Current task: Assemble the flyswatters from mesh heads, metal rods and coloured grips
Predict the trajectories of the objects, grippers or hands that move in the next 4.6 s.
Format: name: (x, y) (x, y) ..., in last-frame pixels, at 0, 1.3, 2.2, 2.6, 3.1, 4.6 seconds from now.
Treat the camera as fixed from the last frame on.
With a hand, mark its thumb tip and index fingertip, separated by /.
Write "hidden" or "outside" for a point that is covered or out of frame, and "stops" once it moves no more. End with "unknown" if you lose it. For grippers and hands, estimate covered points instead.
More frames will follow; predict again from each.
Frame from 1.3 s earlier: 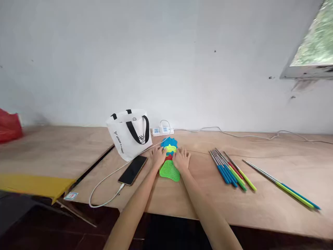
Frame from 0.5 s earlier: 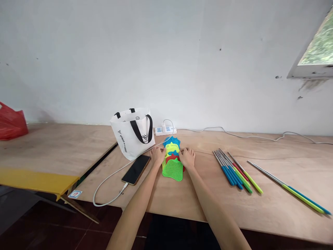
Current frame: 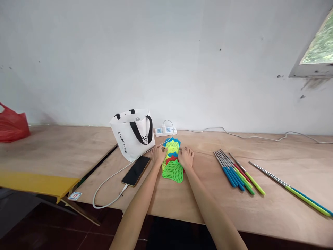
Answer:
left hand: (167, 149)/(165, 149) (167, 151)/(165, 150) (170, 153)/(164, 155) (170, 150)/(166, 153) (169, 154)/(165, 153) (173, 167)/(168, 155)
right hand: (181, 152)/(179, 149) (181, 152)/(181, 148) (181, 158)/(178, 156) (179, 156)/(178, 153) (177, 155)/(177, 148) (179, 166)/(179, 155)

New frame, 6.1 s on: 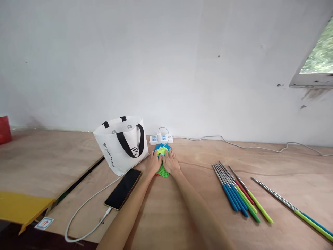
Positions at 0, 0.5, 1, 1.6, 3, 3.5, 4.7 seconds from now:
bunch of metal rods with mostly blue grips: (237, 191) (237, 191) (228, 184) (216, 185) (220, 184) stops
left hand: (160, 155)/(159, 152) (157, 158)/(157, 156) (189, 185)/(190, 174) (212, 193)/(212, 179) (236, 202)/(227, 183) (232, 201)/(222, 181) (227, 202)/(223, 186)
right hand: (163, 157)/(166, 151) (184, 168)/(180, 159) (223, 190)/(229, 177) (210, 189)/(212, 176) unknown

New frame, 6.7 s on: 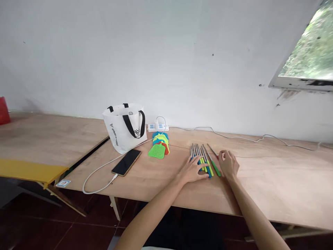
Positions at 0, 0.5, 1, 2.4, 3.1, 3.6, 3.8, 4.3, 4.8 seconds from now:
bunch of metal rods with mostly blue grips: (202, 160) (202, 160) (200, 158) (198, 159) (200, 159) (197, 157) (190, 155) (182, 152) (181, 152)
left hand: (210, 177)/(209, 167) (213, 179)/(212, 173) (212, 176)/(210, 174) (192, 159)/(191, 157) (207, 167)/(201, 160) (203, 176)/(201, 158) (197, 170)/(196, 154) (186, 164)/(187, 152) (188, 163)/(185, 151)
right hand: (220, 155)/(218, 154) (213, 159)/(210, 159) (210, 162)/(206, 162) (211, 159)/(208, 156) (204, 161)/(200, 159) (199, 159)/(196, 156) (193, 154)/(189, 154) (185, 149)/(182, 150) (185, 151)/(184, 147)

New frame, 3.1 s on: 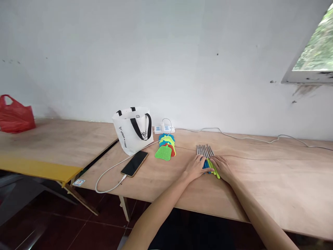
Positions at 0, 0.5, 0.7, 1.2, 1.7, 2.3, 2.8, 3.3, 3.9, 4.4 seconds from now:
bunch of metal rods with mostly blue grips: (207, 160) (204, 159) (197, 156) (189, 153) (188, 153) (188, 155) (187, 154) (185, 153) stops
left hand: (215, 169)/(208, 161) (211, 178)/(208, 160) (204, 172)/(203, 156) (192, 166)/(193, 153) (195, 164)/(191, 153) (196, 167)/(193, 155) (184, 165)/(181, 158) (185, 167)/(185, 158) (185, 165)/(185, 157) (184, 155)/(185, 153)
right hand: (211, 163)/(207, 161) (207, 161)/(203, 158) (200, 156)/(196, 156) (191, 151)/(188, 151) (191, 153)/(190, 149) (202, 156)/(197, 153) (194, 160)/(194, 155) (193, 160)/(192, 155) (191, 160)/(194, 155) (194, 153)/(194, 154)

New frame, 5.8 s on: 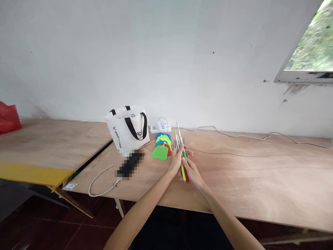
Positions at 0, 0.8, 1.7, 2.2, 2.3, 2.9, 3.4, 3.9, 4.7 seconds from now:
bunch of metal rods with mostly blue grips: (175, 147) (175, 147) (175, 147) (175, 147) (175, 147) (175, 147) (181, 151) (179, 152) (175, 153)
bunch of yellow, red and green grips: (185, 169) (182, 174) (188, 226) (219, 157) (218, 156) (216, 158) (212, 155) (217, 160) (217, 160)
bunch of metal rods: (179, 140) (177, 149) (181, 145) (193, 150) (201, 151) (199, 155) (194, 152) stops
left hand: (185, 142)/(187, 147) (181, 147)/(183, 150) (183, 129)/(179, 139) (195, 152)/(195, 157) (201, 159)/(200, 163) (198, 154)/(200, 146) (182, 155)/(183, 153) (177, 150)/(179, 147) (172, 144)/(170, 143)
right hand: (183, 157)/(178, 161) (177, 169)/(175, 174) (185, 212)/(181, 220) (216, 153)/(215, 156) (217, 155)/(217, 154) (214, 156)/(212, 154) (208, 158)/(207, 154) (183, 154)/(185, 153) (183, 150)/(183, 144)

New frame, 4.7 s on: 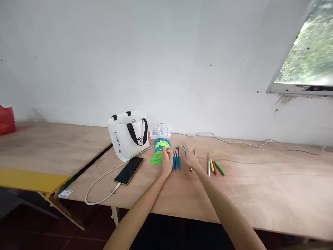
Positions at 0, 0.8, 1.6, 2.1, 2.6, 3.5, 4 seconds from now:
bunch of metal rods with mostly blue grips: (176, 158) (176, 158) (176, 158) (180, 157) (184, 160) (201, 169) (203, 169)
bunch of yellow and blue grips: (187, 158) (184, 208) (223, 166) (224, 168) (224, 169) (228, 171) (228, 171)
bunch of metal rods: (185, 149) (166, 140) (186, 161) (197, 158) stops
left hand: (171, 150)/(170, 149) (165, 128)/(165, 138) (188, 154)/(184, 149) (179, 160)/(174, 155) unknown
right hand: (183, 156)/(182, 150) (178, 194)/(177, 204) (221, 163)/(223, 161) (229, 163)/(230, 163) (225, 163)/(223, 163) (191, 149)/(187, 153) (194, 144)/(193, 153)

